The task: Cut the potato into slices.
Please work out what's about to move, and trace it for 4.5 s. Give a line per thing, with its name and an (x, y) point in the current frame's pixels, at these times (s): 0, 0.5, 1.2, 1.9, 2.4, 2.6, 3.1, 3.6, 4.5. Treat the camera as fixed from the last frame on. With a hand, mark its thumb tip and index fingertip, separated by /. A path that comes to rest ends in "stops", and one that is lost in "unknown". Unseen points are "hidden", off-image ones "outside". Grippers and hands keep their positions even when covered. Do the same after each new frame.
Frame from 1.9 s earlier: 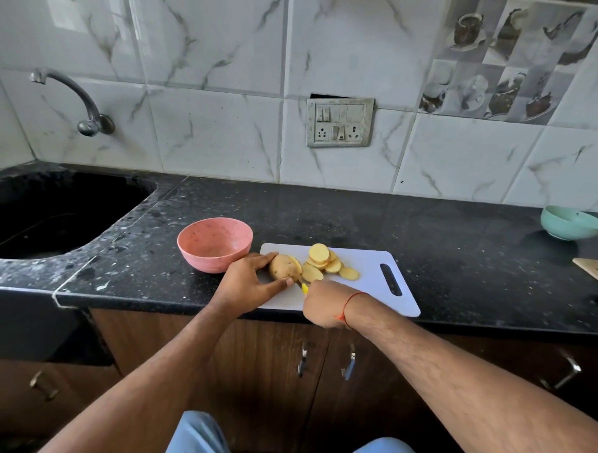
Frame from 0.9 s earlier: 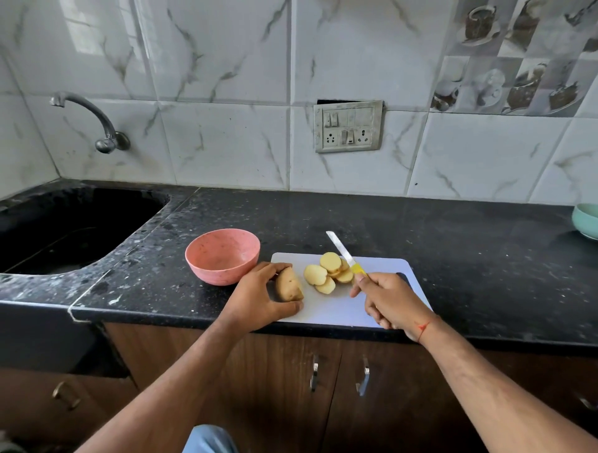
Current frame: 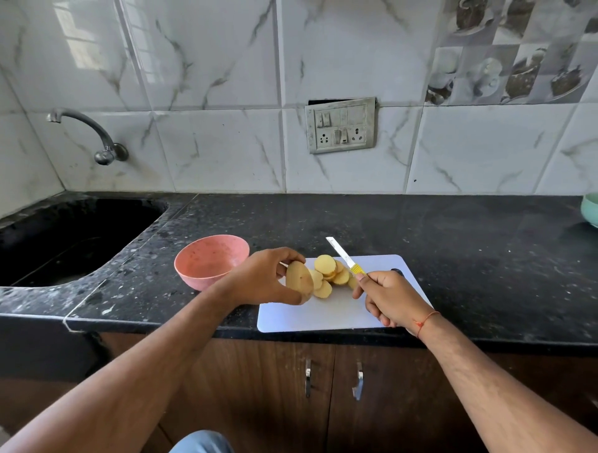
potato: (299, 280) (289, 293) stops
yellow-handled knife: (355, 268) (357, 268) (317, 292) (317, 290) (314, 292) (313, 292) (306, 297) (303, 293) (305, 301)
left hand: (304, 300)/(304, 262) (295, 309)/(290, 273) (294, 315)/(284, 275) (295, 314)/(282, 273) (291, 316)/(283, 276) (291, 319)/(282, 277) (294, 315)/(281, 277) stops
right hand: (359, 271)/(358, 295) (361, 271)/(355, 288) (324, 296)/(324, 301) (319, 293)/(319, 266) (316, 302)/(316, 284) (317, 305)/(320, 290) (309, 312)/(313, 300) (308, 310)/(310, 300) (312, 316)/(310, 294)

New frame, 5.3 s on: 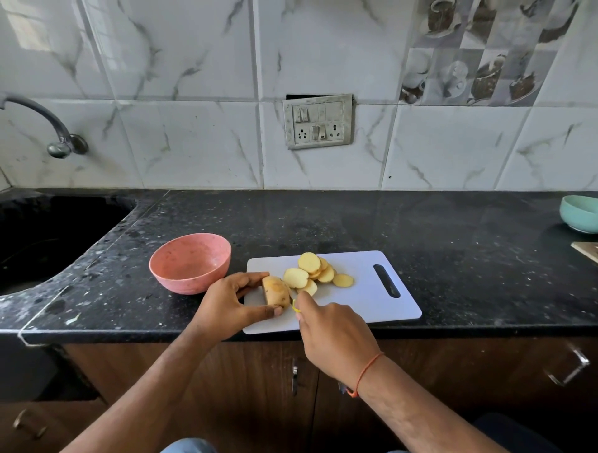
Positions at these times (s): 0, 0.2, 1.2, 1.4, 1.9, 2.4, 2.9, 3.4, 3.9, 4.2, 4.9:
yellow-handled knife: (294, 304) (293, 302) (301, 319) (316, 322) (303, 299) (288, 292) (286, 292) (285, 292) (278, 285) (280, 289) (283, 299)
right hand: (300, 309)/(300, 296) (296, 303)/(297, 297) (309, 344)/(311, 334) (327, 337)/(331, 332) (307, 306)/(308, 296) (291, 298)/(292, 287) (288, 300)/(289, 288) (286, 300)/(288, 289) (281, 291)/(282, 286) (285, 303)/(281, 283) (290, 303)/(285, 289)

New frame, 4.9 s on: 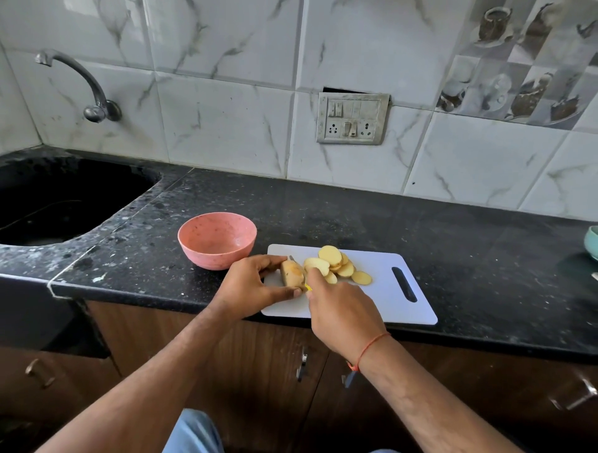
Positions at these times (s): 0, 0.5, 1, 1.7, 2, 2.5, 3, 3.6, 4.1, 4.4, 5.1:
yellow-handled knife: (306, 287) (312, 295) (315, 295) (314, 305) (309, 298) (307, 300) (341, 298) (349, 253) (330, 269) (320, 276) (307, 281)
left hand: (299, 292)/(286, 256) (300, 293)/(287, 256) (299, 293)/(288, 257) (297, 291)/(286, 256) (298, 291)/(285, 256) (297, 287)/(282, 255) (293, 277)/(276, 249) (295, 277)/(277, 245) (299, 292)/(283, 253) (303, 293)/(281, 252) (303, 294)/(280, 261)
right hand: (313, 291)/(309, 277) (316, 303)/(313, 289) (317, 300)/(317, 292) (316, 312)/(315, 298) (309, 301)/(310, 290) (311, 314)/(312, 295) (345, 308)/(342, 296) (356, 260)/(348, 270) (336, 275)/(325, 287) (321, 282)/(324, 296) (306, 285)/(311, 298)

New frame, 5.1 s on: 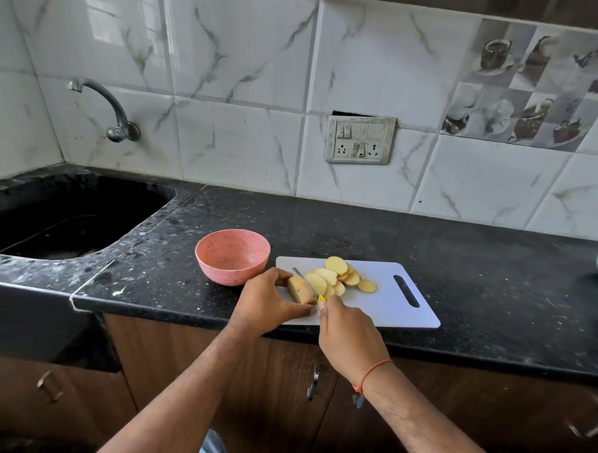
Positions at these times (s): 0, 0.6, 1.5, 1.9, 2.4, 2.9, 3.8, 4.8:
potato: (301, 290) (307, 290) (307, 293) (305, 293) (304, 292) (303, 291) (303, 291) (311, 298)
yellow-handled knife: (320, 298) (328, 294) (335, 297) (327, 301) (323, 302) (319, 295) (318, 297) (324, 299)
left hand: (316, 311)/(293, 278) (307, 308)/(294, 280) (324, 312)/(300, 271) (320, 312)/(297, 276) (322, 311)/(297, 278) (321, 308)/(298, 280) (318, 307)/(297, 274) (301, 313)/(307, 284)
right hand: (320, 302)/(324, 315) (327, 306)/(330, 313) (331, 302)/(335, 314) (325, 305)/(329, 315) (321, 307)/(326, 313) (318, 311)/(320, 312) (322, 316)/(321, 325) (326, 313)/(328, 322)

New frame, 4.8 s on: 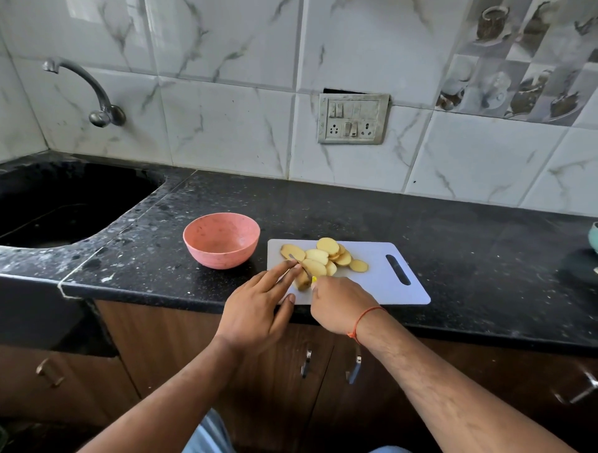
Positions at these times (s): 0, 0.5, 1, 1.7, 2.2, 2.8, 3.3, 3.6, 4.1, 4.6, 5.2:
potato: (301, 278) (301, 280) (299, 277) (300, 274) (300, 274) (300, 273) (297, 274) (294, 273) (288, 271) (292, 277) (304, 288)
yellow-handled knife: (314, 279) (313, 283) (309, 278) (315, 285) (310, 278) (311, 281) (332, 307) (346, 306) (378, 243) (367, 249) (387, 262)
white cutting board: (342, 271) (342, 271) (342, 271) (342, 271) (342, 271) (342, 271) (342, 271) (342, 271) (342, 271) (346, 273) (363, 283)
left hand: (291, 294)/(297, 265) (287, 296)/(296, 264) (283, 296)/(294, 262) (283, 293)/(295, 261) (281, 294)/(296, 262) (280, 294)/(294, 262) (280, 293)/(293, 260) (289, 291)/(290, 259) (292, 286)/(277, 262) (298, 294)/(281, 266) (284, 262)/(296, 267)
right hand: (316, 293)/(318, 302) (318, 300)/(320, 309) (316, 296)/(316, 308) (327, 302)/(328, 316) (322, 291)/(323, 307) (323, 291)/(322, 306) (340, 317)/(342, 329) (351, 309)/(354, 332) (374, 244)/(367, 263) (373, 249)/(365, 268) (392, 263)/(383, 284)

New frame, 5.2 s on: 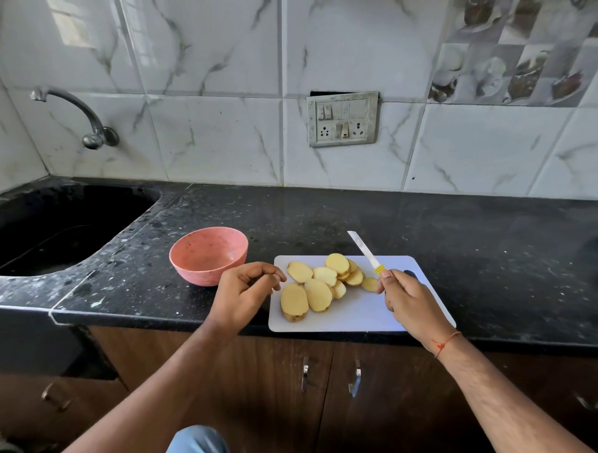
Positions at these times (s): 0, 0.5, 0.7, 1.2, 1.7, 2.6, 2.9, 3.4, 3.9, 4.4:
potato: (293, 302) (293, 302) (293, 302) (293, 302) (289, 289) stops
yellow-handled knife: (379, 269) (382, 265) (382, 265) (384, 264) (384, 264) (385, 263) (379, 265) (313, 289) (304, 294) (304, 294)
left hand: (271, 276)/(283, 281) (280, 279)/(286, 276) (283, 283)/(285, 279) (305, 318)/(298, 265) (300, 308)/(292, 269) (296, 308)/(283, 270) (299, 308)/(289, 275) (298, 306)/(289, 276) (301, 305)/(286, 270) (293, 305)/(287, 277)
right hand: (385, 270)/(377, 293) (390, 268)/(382, 290) (391, 265)/(382, 288) (392, 264)/(382, 287) (391, 264)/(382, 286) (391, 265)/(384, 286) (384, 267)/(374, 282) (315, 290)/(323, 304) (302, 295)/(309, 306) (301, 297)/(307, 306)

